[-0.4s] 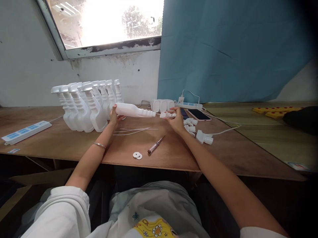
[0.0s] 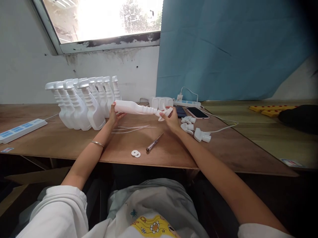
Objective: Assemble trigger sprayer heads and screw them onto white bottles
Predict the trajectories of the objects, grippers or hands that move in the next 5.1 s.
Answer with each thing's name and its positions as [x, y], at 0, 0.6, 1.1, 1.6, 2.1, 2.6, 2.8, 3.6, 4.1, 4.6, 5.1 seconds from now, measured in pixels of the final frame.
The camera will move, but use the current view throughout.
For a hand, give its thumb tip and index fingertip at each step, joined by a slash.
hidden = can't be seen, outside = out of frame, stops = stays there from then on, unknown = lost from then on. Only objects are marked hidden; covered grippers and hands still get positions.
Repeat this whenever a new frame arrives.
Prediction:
white plastic bottle: [132, 108] [133, 108] [133, 109] [132, 108] [132, 108] [134, 109] [136, 110] [138, 110] stops
white trigger sprayer head: [165, 113] [166, 113] [166, 113] [166, 112] [167, 110] [167, 113] [167, 112] [169, 110] [170, 110] [171, 108] [167, 117]
left hand: [114, 103]/[117, 103] [115, 102]/[118, 102] [116, 104]/[119, 104] [114, 104]/[117, 104] [114, 103]/[116, 103] [117, 105]/[119, 105] [118, 105]/[120, 106] [116, 102]/[121, 105] [124, 109]/[126, 107] [131, 117]/[127, 108] [126, 109]/[125, 108]
right hand: [160, 114]/[166, 108] [159, 116]/[166, 108] [158, 116]/[165, 109] [161, 112]/[165, 108] [160, 114]/[166, 107] [159, 115]/[164, 110] [161, 112]/[165, 109] [163, 111]/[166, 110] [164, 110]/[168, 108] [164, 109]/[165, 109] [165, 110]/[163, 114]

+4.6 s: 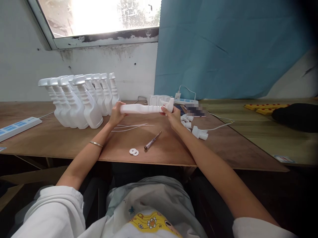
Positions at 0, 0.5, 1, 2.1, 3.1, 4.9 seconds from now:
white plastic bottle: [140, 109] [137, 108] [143, 108] [146, 111] [114, 97] [102, 105]
white trigger sprayer head: [169, 106] [165, 115] [176, 102] [175, 105] [119, 76] [95, 81]
left hand: [128, 115]/[125, 106] [124, 107]/[122, 106] [129, 112]/[132, 106] [136, 122]/[138, 110] [119, 104]/[113, 97] [107, 104]/[91, 94]
right hand: [162, 107]/[163, 107] [163, 107]/[161, 112] [171, 101]/[168, 103] [167, 104]/[167, 102] [178, 107]/[181, 102] unknown

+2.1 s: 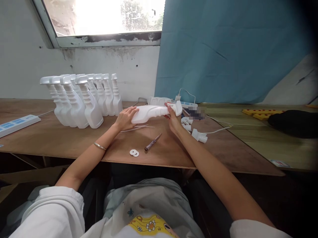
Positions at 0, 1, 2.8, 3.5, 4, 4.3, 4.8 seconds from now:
white plastic bottle: [148, 113] [117, 97] [104, 105] [104, 110] stops
white trigger sprayer head: [176, 108] [122, 77] [98, 81] stops
white trigger sprayer head: [187, 128] [187, 128] [187, 128] [187, 128] [178, 129] [172, 131] [171, 127]
white ring washer: [134, 152] [134, 152] [134, 152] [134, 152] [133, 147] [136, 140] [147, 124]
pink-edged smartphone: [196, 114] [197, 115] hidden [185, 113] [193, 114] stops
left hand: [137, 123]/[139, 111] [121, 105]/[115, 98] [109, 105]/[93, 94] [146, 135]/[145, 133] [135, 152]/[135, 148] [138, 144]/[140, 140] [150, 126]/[148, 125]
right hand: [169, 107]/[168, 104] [179, 110]/[182, 105] unknown

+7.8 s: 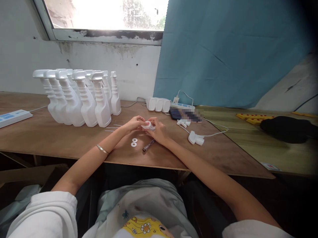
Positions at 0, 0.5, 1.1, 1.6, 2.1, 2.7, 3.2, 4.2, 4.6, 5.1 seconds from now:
thin white dip tube: [119, 126] [119, 126] [119, 126] [119, 126] [119, 126] [131, 125] [137, 117] [136, 107] [135, 107] [125, 102]
left hand: [150, 124]/[145, 121] [153, 129]/[152, 120] [151, 126]/[149, 124] [151, 126]/[148, 123] [151, 127]/[149, 124] [139, 123]/[136, 121] [137, 120]/[135, 120] [141, 110]/[138, 112] [145, 130]/[143, 128] [145, 119]/[143, 115]

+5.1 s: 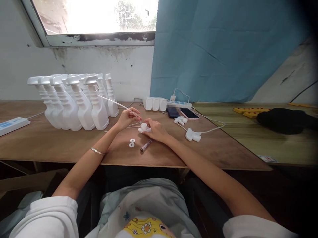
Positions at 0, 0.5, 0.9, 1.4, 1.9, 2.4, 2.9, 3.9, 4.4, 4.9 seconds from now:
white trigger sprayer head: [144, 128] [144, 129] [144, 129] [144, 128] [144, 129] [146, 123] [128, 113] [123, 116] [126, 118] [128, 118]
white plastic bottle: [156, 104] [156, 104] [156, 104] [156, 104] [156, 104] [156, 104] [153, 102] [164, 90] [211, 85] [204, 87]
thin white dip tube: [119, 104] [122, 106] [123, 106] [128, 104] [135, 100] [156, 95] [122, 90] [135, 96] [147, 105] [149, 107]
left hand: [141, 120]/[139, 116] [143, 123]/[141, 118] [144, 123]/[142, 119] [144, 123]/[144, 122] [144, 124]/[146, 124] [148, 126]/[145, 123] [129, 108]/[126, 111] [121, 111]/[123, 111] [126, 111]/[127, 113] [128, 112]/[130, 114]
right hand: [143, 132]/[144, 123] [143, 132]/[144, 124] [143, 132]/[145, 124] [143, 133]/[145, 124] [143, 132]/[146, 124] [145, 125]/[148, 120] [151, 108]/[152, 103] [180, 84]/[183, 83] [238, 79]/[237, 81] [230, 80]/[230, 82]

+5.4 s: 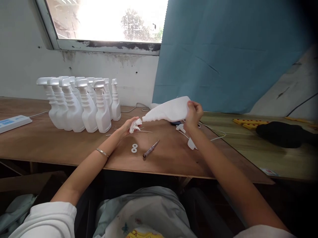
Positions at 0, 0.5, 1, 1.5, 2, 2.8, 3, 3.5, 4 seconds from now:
white trigger sprayer head: [135, 125] [131, 125] [131, 127] [131, 126] [130, 126] [130, 127] [130, 123] [131, 118] [128, 107]
white plastic bottle: [170, 110] [160, 116] [162, 115] [160, 115] [160, 116] [161, 116] [160, 118] stops
left hand: [138, 118]/[140, 121] [134, 117]/[135, 120] [136, 119]/[137, 121] [135, 118]/[136, 119] [135, 119]/[136, 119] [137, 118]/[136, 119] [137, 117]/[134, 118] [137, 115]/[134, 116] [134, 104]/[132, 107]
right hand: [191, 102]/[190, 103] [179, 114]/[175, 111] [173, 118]/[176, 109] [176, 115]/[176, 116] [173, 117]/[178, 116] [175, 115]/[178, 117] [175, 115]/[177, 116] [174, 115]/[174, 122] [174, 122]/[178, 119]

